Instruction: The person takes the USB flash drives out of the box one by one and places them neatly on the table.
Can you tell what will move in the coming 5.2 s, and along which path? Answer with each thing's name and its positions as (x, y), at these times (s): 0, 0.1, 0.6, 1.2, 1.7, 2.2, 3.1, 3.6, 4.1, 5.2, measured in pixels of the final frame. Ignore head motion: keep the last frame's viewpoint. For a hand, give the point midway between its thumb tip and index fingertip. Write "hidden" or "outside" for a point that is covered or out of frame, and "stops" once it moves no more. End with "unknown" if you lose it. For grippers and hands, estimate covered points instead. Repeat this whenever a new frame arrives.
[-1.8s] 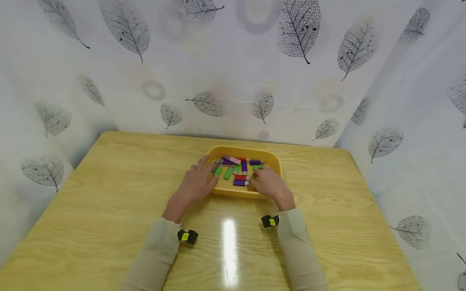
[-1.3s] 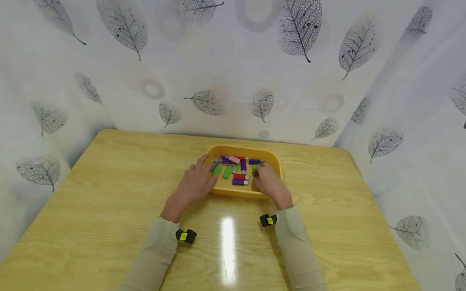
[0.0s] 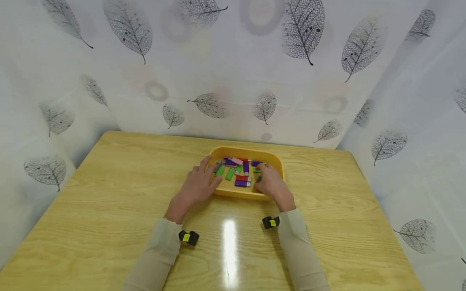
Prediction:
gray USB flash drive: (259, 179) (260, 178) (262, 179) (262, 197) (262, 207) (257, 216) (255, 217) (256, 215) (260, 218) (260, 218)
right hand: (255, 178) (255, 176) (256, 180) (256, 198) (256, 208) (253, 223) (253, 221) (252, 219) (255, 197) (254, 185)

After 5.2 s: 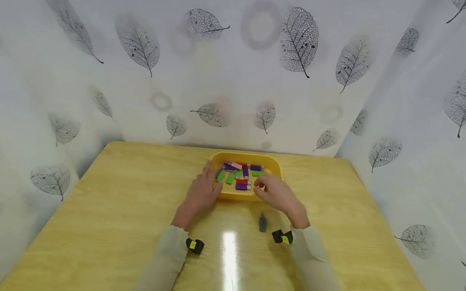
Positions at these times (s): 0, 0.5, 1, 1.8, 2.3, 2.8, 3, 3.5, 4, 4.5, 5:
right hand: (255, 190) (248, 182) (248, 181) (243, 182) (242, 182) (242, 182) (241, 183) (244, 181) (245, 185) stops

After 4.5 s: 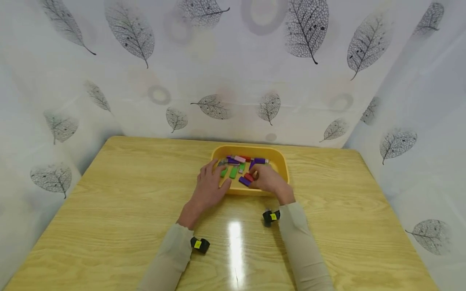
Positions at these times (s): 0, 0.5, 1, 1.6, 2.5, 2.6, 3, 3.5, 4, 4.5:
red USB flash drive: (249, 177) (250, 178) (250, 175) (252, 169) (258, 164) (259, 165) (259, 166) (257, 168) (256, 174) (259, 175)
right hand: (248, 181) (249, 183) (250, 180) (249, 168) (255, 164) (256, 165) (257, 167) (253, 169) (253, 176) (255, 174)

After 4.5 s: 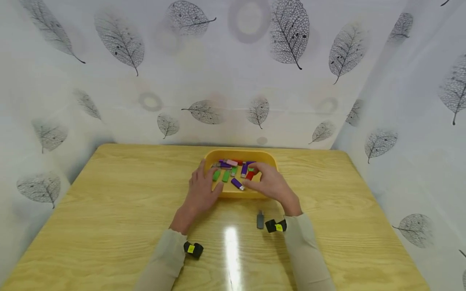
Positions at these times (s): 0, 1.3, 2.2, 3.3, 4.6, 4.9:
red USB flash drive: (250, 176) (251, 191) (246, 214) hidden hidden hidden
right hand: (246, 176) (247, 198) (245, 219) (242, 223) (250, 220) (249, 219)

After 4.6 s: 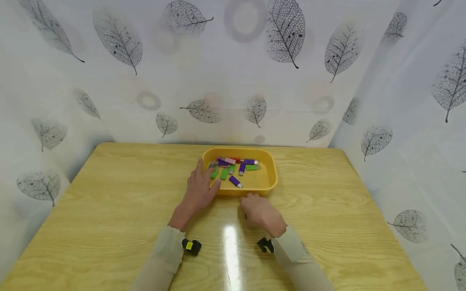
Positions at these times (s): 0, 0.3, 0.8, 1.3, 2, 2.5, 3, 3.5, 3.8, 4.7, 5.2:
right hand: (247, 217) (247, 216) (246, 216) (236, 193) (245, 178) (243, 179) (239, 179) (240, 180) (240, 180) (245, 177) (247, 178)

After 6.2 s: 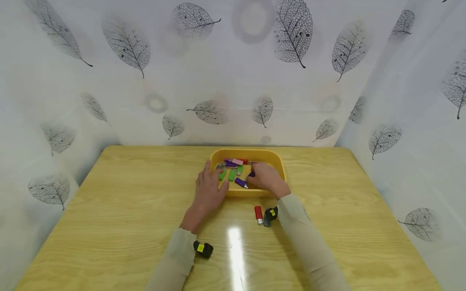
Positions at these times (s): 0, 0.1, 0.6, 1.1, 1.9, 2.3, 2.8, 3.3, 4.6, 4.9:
purple USB flash drive: (252, 174) (251, 174) (251, 175) (253, 172) (247, 199) (245, 214) (247, 213) stops
right hand: (250, 179) (249, 179) (250, 180) (249, 176) (244, 207) (243, 218) (245, 218) stops

